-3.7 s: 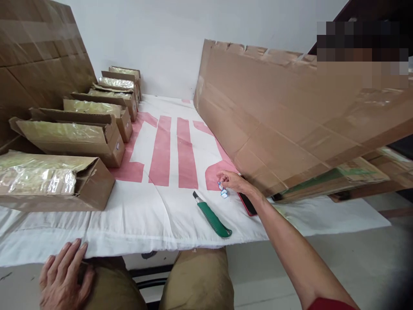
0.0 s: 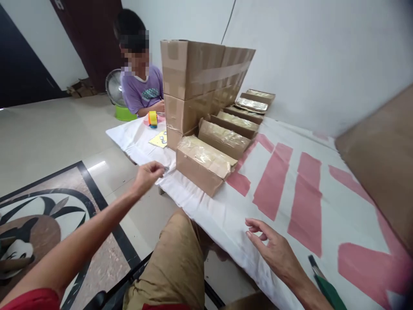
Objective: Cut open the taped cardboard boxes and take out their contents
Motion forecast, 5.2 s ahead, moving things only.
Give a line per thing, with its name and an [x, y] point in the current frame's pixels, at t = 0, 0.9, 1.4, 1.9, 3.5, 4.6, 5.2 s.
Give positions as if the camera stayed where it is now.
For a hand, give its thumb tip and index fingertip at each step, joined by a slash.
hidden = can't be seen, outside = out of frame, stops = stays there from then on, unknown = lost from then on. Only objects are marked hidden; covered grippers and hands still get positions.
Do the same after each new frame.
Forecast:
taped cardboard box: hidden hidden hidden hidden [152, 81] [152, 81] [152, 150]
left hand: [167, 171]/[166, 173] [158, 136]/[155, 136] [185, 192]/[187, 175] unknown
right hand: [248, 230]/[244, 223] [236, 224]/[233, 218] [239, 225]/[232, 219] [222, 205]/[226, 187] [255, 220]/[251, 208] [260, 261]/[258, 246] [155, 179]/[166, 160]

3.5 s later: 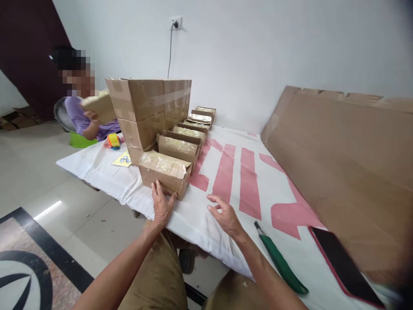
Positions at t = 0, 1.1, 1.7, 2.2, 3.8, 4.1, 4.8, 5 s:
taped cardboard box: [102, 108] [102, 108] [112, 168] [118, 208] [239, 211] stops
cardboard box with slit tape: [165, 174] [166, 172] [166, 172] [166, 172] [169, 172] [170, 168] [173, 161] [173, 161]
left hand: [175, 193]/[158, 180] [99, 181]/[80, 170] [93, 157]/[92, 159] unknown
right hand: [211, 206]/[208, 197] [218, 236]/[217, 226] [120, 196]/[130, 175] [157, 258]/[165, 217] [241, 241]/[246, 240] [242, 241]/[245, 239] [243, 241]/[247, 237] [243, 242]/[246, 234]

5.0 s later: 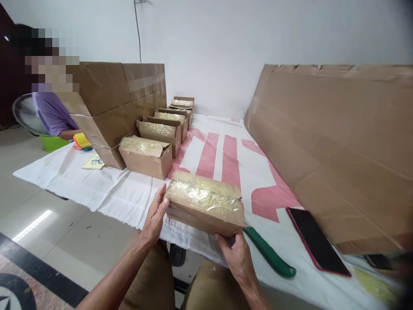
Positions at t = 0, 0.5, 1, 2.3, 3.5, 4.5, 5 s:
taped cardboard box: [205, 204] [201, 207] [199, 206] [195, 209] [199, 209] stops
green utility knife: [268, 251] [268, 251] [264, 230] [188, 190] [293, 219] [252, 213] [263, 230]
left hand: [166, 198]/[165, 185] [165, 190]/[164, 180] [165, 193]/[165, 180] [169, 198]/[175, 180] [168, 197]/[173, 183] [167, 198]/[172, 182] [165, 195]/[164, 183]
right hand: [218, 231]/[223, 222] [256, 241]/[257, 227] [270, 240]/[267, 228] [203, 193]/[203, 198] [294, 217]/[285, 220] [269, 220]/[270, 231] [269, 236]/[259, 223]

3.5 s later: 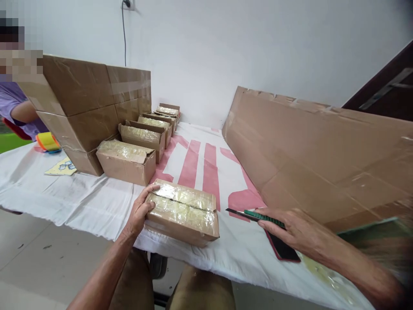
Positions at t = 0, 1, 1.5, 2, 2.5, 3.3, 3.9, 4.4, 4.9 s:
taped cardboard box: [183, 213] [184, 212] [184, 216] [183, 216] [179, 217] [178, 215] [181, 215] [189, 200] [188, 185]
green utility knife: [259, 217] [229, 214] [237, 228] [238, 239] stops
bunch of white meal pouches: hidden hidden hidden [181, 218] [181, 218] [175, 213] [181, 203] [242, 176] [225, 201]
left hand: [152, 202]/[158, 188] [151, 203]/[156, 187] [150, 200]/[149, 188] [150, 211]/[145, 211] [148, 219]/[143, 221] [148, 219]/[147, 215] [148, 219]/[150, 215] [157, 199]/[162, 194] [164, 239]/[147, 211]
right hand: [260, 216]/[254, 218] [242, 219]/[243, 229] [242, 234]/[235, 223] [231, 214]/[224, 198] [212, 180]/[210, 180] [190, 220]/[184, 224] [195, 199]/[191, 205] [260, 185]/[260, 182] unknown

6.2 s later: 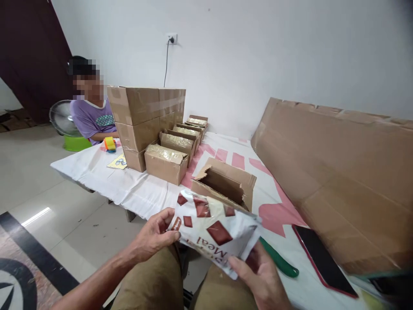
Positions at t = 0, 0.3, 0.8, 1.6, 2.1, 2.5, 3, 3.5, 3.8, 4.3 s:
taped cardboard box: [224, 187] [224, 187] [224, 187] [224, 187] [224, 187] [234, 191] [233, 194] [230, 197] [228, 197] [201, 194]
bunch of white meal pouches: [215, 230] [161, 208] [159, 175] [162, 170] stops
left hand: [183, 233]/[185, 223] [145, 211]/[146, 209] [150, 178]/[150, 174] [156, 193]/[154, 181] [199, 191]/[196, 174] [211, 180]/[204, 168] [208, 181]/[203, 170] [211, 180]/[203, 170] [205, 180]/[197, 172] [175, 185]/[172, 177]
right hand: [229, 253]/[228, 227] [172, 222]/[173, 213] [171, 187]/[173, 185] [173, 214]/[167, 213] [262, 234]/[263, 219] [253, 214]/[264, 185] [264, 191]/[262, 179] [246, 197]/[251, 182] [263, 201]/[252, 190] [224, 210]/[228, 187]

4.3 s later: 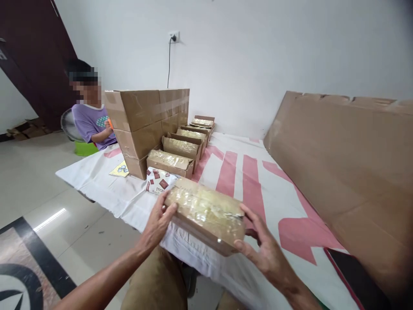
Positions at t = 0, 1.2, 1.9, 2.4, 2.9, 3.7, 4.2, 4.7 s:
taped cardboard box: [206, 215] [148, 199] [147, 199] [149, 196] [151, 195] [157, 186] [154, 189] [158, 187]
left hand: [176, 201]/[173, 190] [133, 207]/[113, 195] [152, 222]/[131, 203] [156, 221]/[136, 202] [155, 218]/[137, 199] [162, 209]/[145, 191] stops
right hand: [235, 236]/[239, 204] [179, 187]/[177, 187] [178, 186]/[176, 190] [185, 199]/[182, 197] [177, 211]/[177, 197] [180, 205]/[180, 191] [181, 207]/[177, 200] [179, 206]/[177, 198]

